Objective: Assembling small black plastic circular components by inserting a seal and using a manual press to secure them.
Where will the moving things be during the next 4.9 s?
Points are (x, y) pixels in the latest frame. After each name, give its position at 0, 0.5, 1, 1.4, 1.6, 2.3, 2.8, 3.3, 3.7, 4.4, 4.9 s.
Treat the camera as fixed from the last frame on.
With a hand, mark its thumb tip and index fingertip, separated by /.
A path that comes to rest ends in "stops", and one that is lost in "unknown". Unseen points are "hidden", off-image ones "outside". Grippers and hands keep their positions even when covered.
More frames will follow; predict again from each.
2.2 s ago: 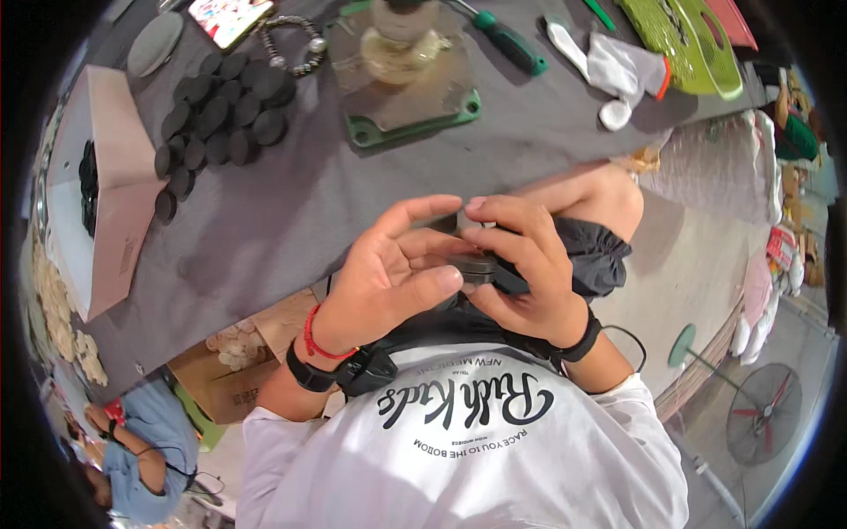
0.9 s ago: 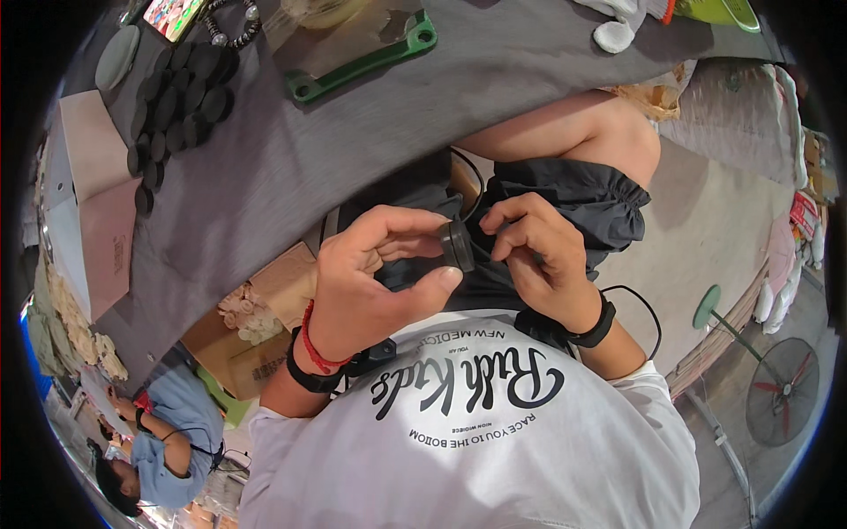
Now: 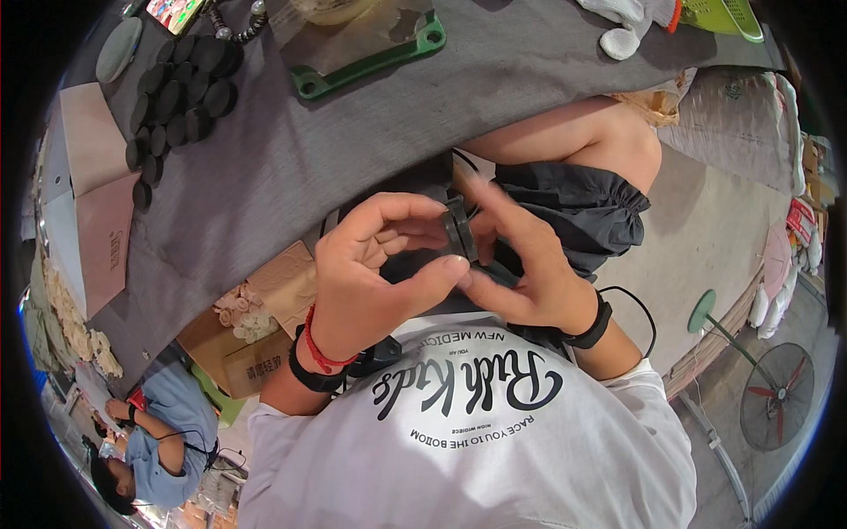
black round plastic base disc: (455, 231) (451, 234) (458, 238) (463, 256) (495, 425) hidden hidden hidden hidden hidden (459, 220)
black round plastic cap: (466, 229) (460, 232) (467, 236) (462, 244) (496, 415) hidden hidden hidden hidden hidden (467, 214)
left hand: (458, 260)/(435, 199) (450, 266)/(431, 206) (449, 267)/(447, 205) (445, 269)/(451, 220) (431, 397)/(461, 398) outside outside outside outside (439, 436)/(440, 423) (457, 251)/(440, 194)
right hand: (469, 271)/(473, 214) (490, 282)/(526, 280) (459, 274)/(466, 199) (477, 268)/(483, 223) (508, 396)/(506, 386) (512, 517)/(502, 515) (541, 506)/(562, 516) (535, 511)/(542, 521) (524, 486)/(537, 495) (530, 492)/(525, 490) (485, 195)/(454, 227)

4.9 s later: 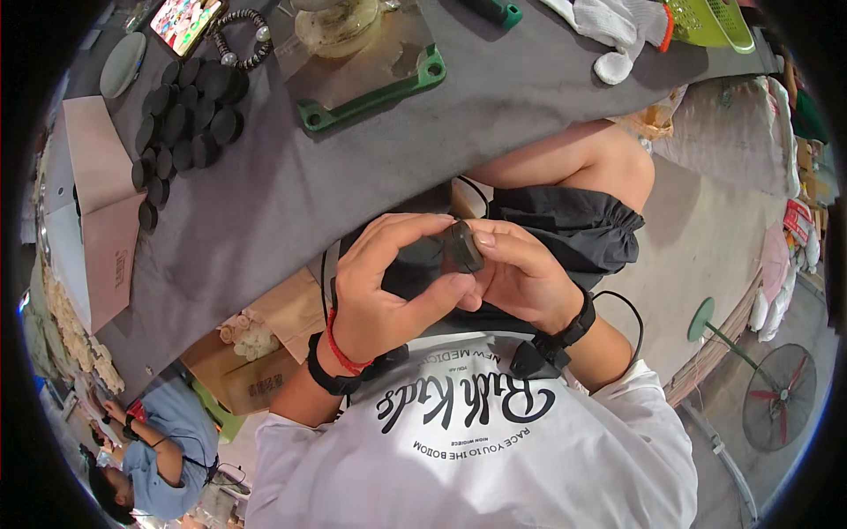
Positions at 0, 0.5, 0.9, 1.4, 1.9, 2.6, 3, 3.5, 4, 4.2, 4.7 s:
black round plastic base disc: (458, 249) (453, 252) (456, 263) (466, 253) (458, 254) (447, 264) (444, 251) (368, 225) (296, 202) (272, 195) (453, 245)
black round plastic cap: (466, 245) (462, 248) (457, 252) (473, 248) (466, 252) (457, 261) (445, 240) (170, 147) (174, 97) stops
black round plastic cap: hidden hidden hidden hidden hidden hidden hidden hidden hidden outside (463, 238)
left hand: (457, 278)/(440, 224) (443, 273)/(443, 229) (429, 264)/(452, 245) (465, 275)/(442, 234) (457, 284)/(438, 230) (435, 282)/(437, 227) (424, 255)/(436, 217) (180, 162)/(156, 143) (294, 147)/(279, 128) (293, 154)/(277, 135) (447, 267)/(444, 218)
right hand: (483, 225)/(454, 255) (466, 280)/(468, 229) (464, 269)/(474, 237) (467, 265)/(484, 251) (469, 286)/(467, 230) (462, 294)/(474, 252) (440, 263)/(437, 218) (477, 125)/(478, 75) outside outside (467, 263)/(447, 217)

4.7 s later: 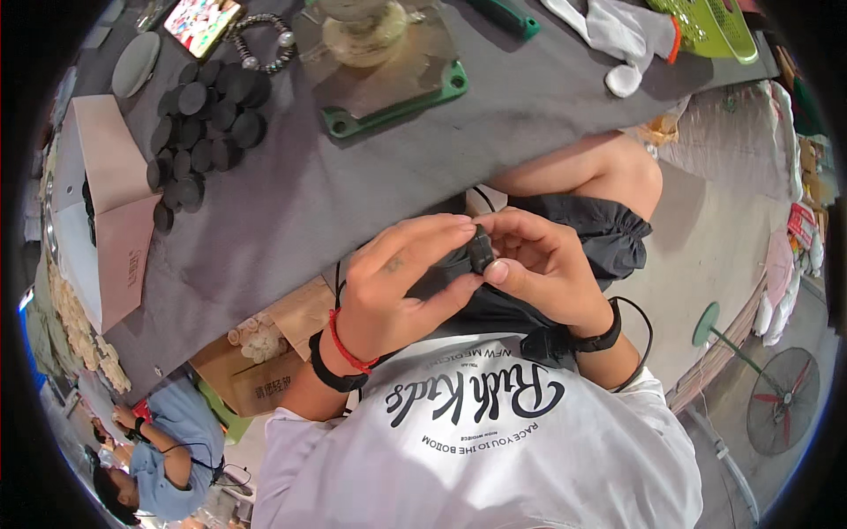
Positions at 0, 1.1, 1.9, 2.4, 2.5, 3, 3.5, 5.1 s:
black round plastic base disc: (474, 254) (487, 281) (500, 378) (508, 463) (481, 305) (476, 290) (474, 256) (448, 254)
black round plastic cap: (483, 247) (489, 270) (503, 368) (510, 453) (482, 294) (478, 280) (481, 249) (460, 251)
left hand: (467, 274)/(467, 228) (475, 292)/(477, 240) outside (464, 410)/(481, 410) (459, 314)/(472, 287) (457, 288)/(469, 259) (477, 286)/(453, 227) (450, 281)/(428, 228)
right hand: (487, 272)/(467, 227) (490, 289)/(492, 254) (504, 528)/outside (522, 424)/(515, 434) (486, 314)/(482, 277) (488, 293)/(496, 267) (483, 268)/(500, 250) (489, 283)/(479, 263)

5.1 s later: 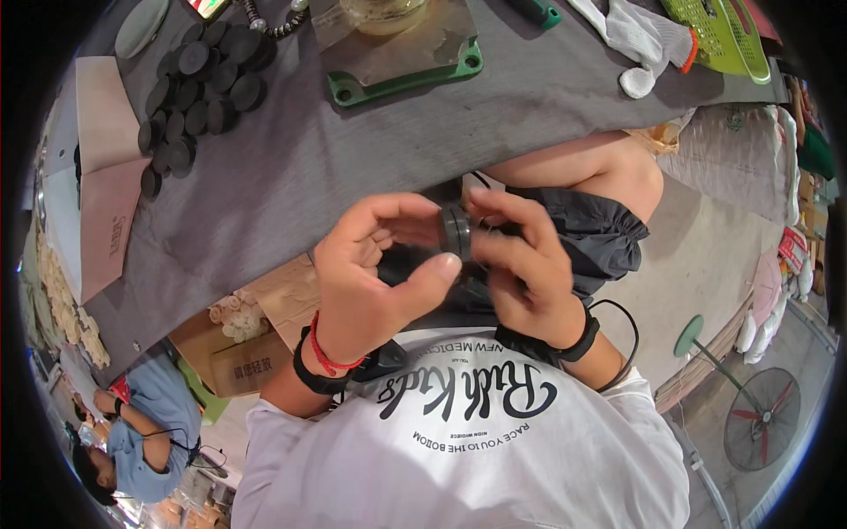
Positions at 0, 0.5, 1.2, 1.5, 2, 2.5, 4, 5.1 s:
black round plastic base disc: (450, 233) (453, 234) (334, 189) (356, 186) hidden hidden (372, 183) (477, 242)
black round plastic cap: (462, 231) (463, 233) (561, 107) hidden hidden hidden hidden hidden
handful of black plastic caps: hidden hidden hidden hidden hidden hidden outside (548, 22)
green and black screwdriver: (533, 8) (533, 8) (533, 8) (533, 8) hidden hidden (510, 37) (497, 40)
left hand: (450, 261)/(431, 203) (448, 260)/(431, 202) (370, 157)/(357, 139) (388, 158)/(378, 143) (405, 172)/(393, 152) (416, 167)/(404, 156) (398, 156)/(391, 149) (472, 271)/(462, 214)
right hand: (487, 269)/(481, 245) (498, 261)/(500, 250) (583, 109)/(556, 81) unknown

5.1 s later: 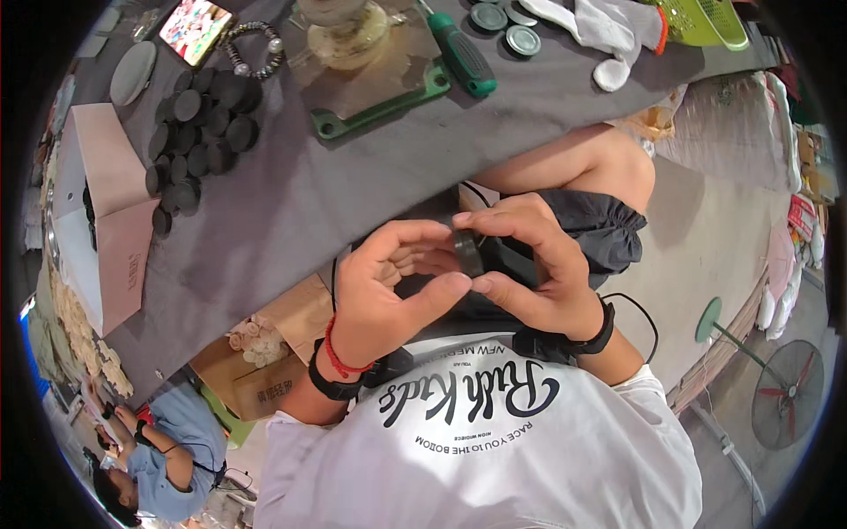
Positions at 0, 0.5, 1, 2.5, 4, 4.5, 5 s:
black round plastic base disc: (463, 254) (456, 254) (451, 257) (453, 256) (468, 248) (448, 252) (429, 257)
black round plastic cap: (472, 251) (466, 251) (462, 254) (463, 255) (475, 242) (458, 251) (476, 230)
left hand: (462, 281)/(448, 228) (455, 277)/(445, 226) (449, 280)/(441, 229) (448, 280)/(445, 231) (456, 271)/(449, 228) (444, 278)/(433, 231) unknown
right hand: (480, 284)/(480, 220) (525, 281)/(517, 293) (510, 276)/(477, 236) (509, 264)/(490, 249) (469, 277)/(493, 254) (489, 272)/(489, 268) (505, 265)/(505, 272)

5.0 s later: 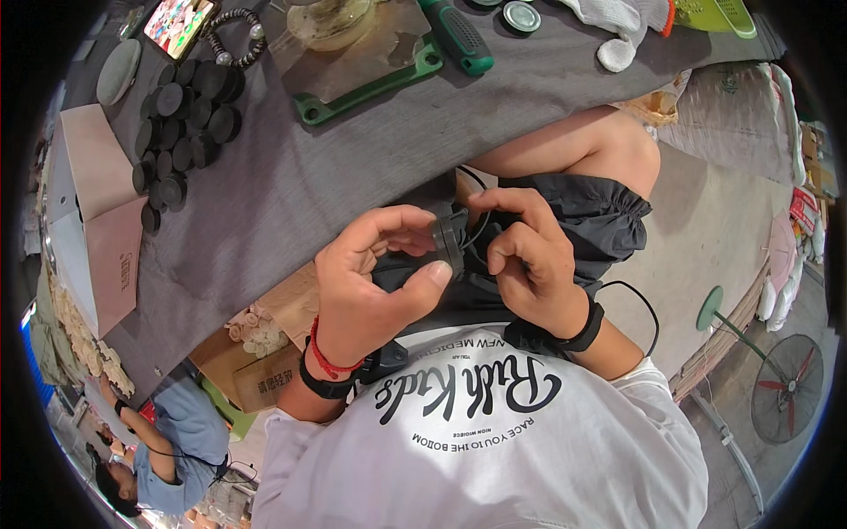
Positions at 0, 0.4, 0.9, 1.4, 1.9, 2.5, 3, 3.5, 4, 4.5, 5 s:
black round plastic base disc: (421, 246) (406, 251) (330, 193) (334, 198) (330, 197) (459, 246) (446, 251) (461, 269) (446, 238) stops
black round plastic cap: (472, 216) (488, 198) hidden hidden hidden hidden hidden hidden hidden hidden hidden
black round plastic cap: hidden hidden hidden (530, 16) outside (468, 243) (456, 248) (469, 270) (456, 234) stops
right hand: (504, 252)/(504, 260) (478, 208)/(469, 156) unknown

